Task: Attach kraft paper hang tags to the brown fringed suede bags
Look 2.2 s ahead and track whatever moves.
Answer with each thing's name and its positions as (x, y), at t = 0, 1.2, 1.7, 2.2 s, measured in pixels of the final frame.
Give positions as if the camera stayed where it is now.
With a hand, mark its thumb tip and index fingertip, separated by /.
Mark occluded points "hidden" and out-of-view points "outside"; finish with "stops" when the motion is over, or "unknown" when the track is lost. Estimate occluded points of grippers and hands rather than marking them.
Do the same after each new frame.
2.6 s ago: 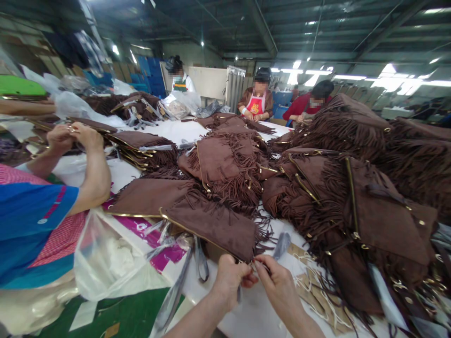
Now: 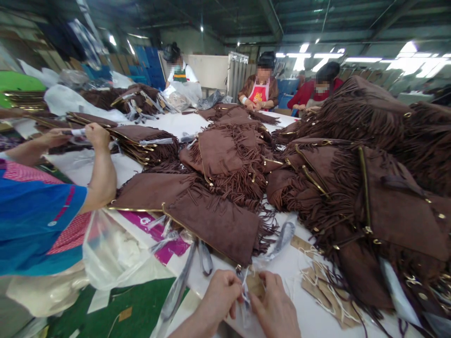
kraft paper hang tag: (255, 285) (259, 293) (259, 295) (256, 298)
right hand: (257, 290)/(257, 278) (255, 277)/(250, 280) unknown

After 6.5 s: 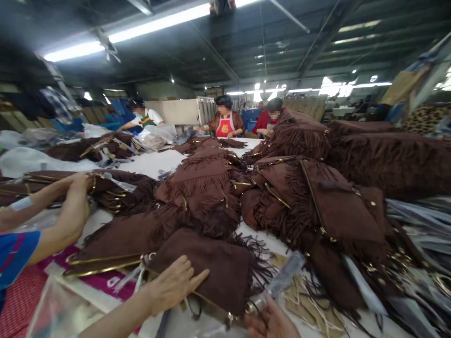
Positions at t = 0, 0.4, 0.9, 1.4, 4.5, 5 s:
brown fringed suede bag: (204, 268) (197, 272) stops
kraft paper hang tag: (279, 262) (279, 262) (279, 262) (280, 260) outside outside
left hand: (186, 278)/(208, 268) (175, 288)/(200, 275) (169, 295)/(197, 272) (173, 317)/(189, 291) outside outside/(239, 337)
right hand: (258, 295)/(256, 301) (249, 302)/(248, 303) (289, 283)/(282, 278) (277, 255)/(281, 257) unknown

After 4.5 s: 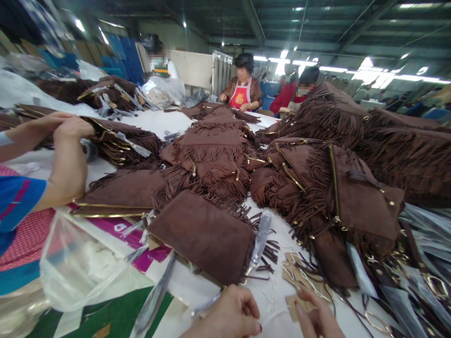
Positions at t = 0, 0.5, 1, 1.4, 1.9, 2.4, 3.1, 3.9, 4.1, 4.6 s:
left hand: (257, 330)/(256, 319) (240, 299)/(239, 291) (236, 286)/(241, 287) (234, 287)/(236, 287) (237, 289)/(238, 284) (243, 288)/(240, 284) (245, 286)/(243, 281) (248, 279)/(248, 286) (248, 280)/(247, 288) (248, 289)/(246, 286)

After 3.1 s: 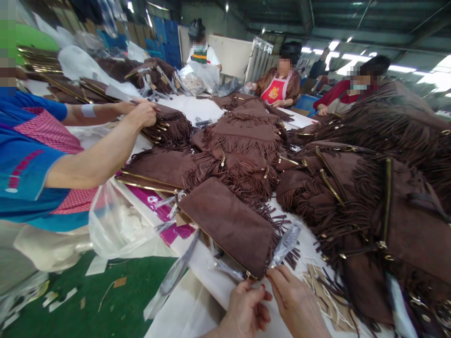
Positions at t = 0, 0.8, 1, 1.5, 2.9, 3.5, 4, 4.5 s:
left hand: (267, 285)/(261, 279) (267, 279)/(267, 286) (267, 279)/(266, 288) (265, 288)/(264, 284) (273, 305)/(271, 305) (260, 308)/(260, 309) (264, 300)/(266, 304) (259, 294)/(259, 298)
right hand: (274, 281)/(266, 281) (274, 276)/(266, 281) (274, 275)/(266, 279) (276, 273)/(267, 276) (286, 272)/(279, 267) (268, 303)/(267, 316) (264, 311)/(263, 321) (266, 308)/(263, 318)

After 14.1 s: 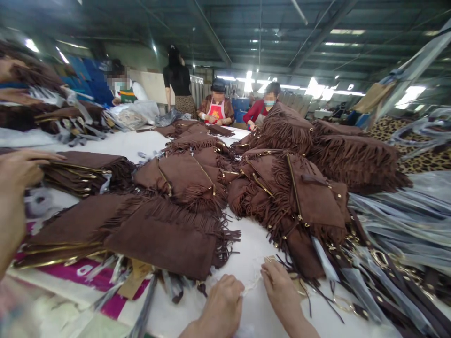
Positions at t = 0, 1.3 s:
kraft paper hang tag: (271, 262) (255, 269)
left hand: (235, 298)/(243, 298) (254, 245)/(256, 255)
right hand: (264, 270)/(260, 269) (259, 256)/(259, 264)

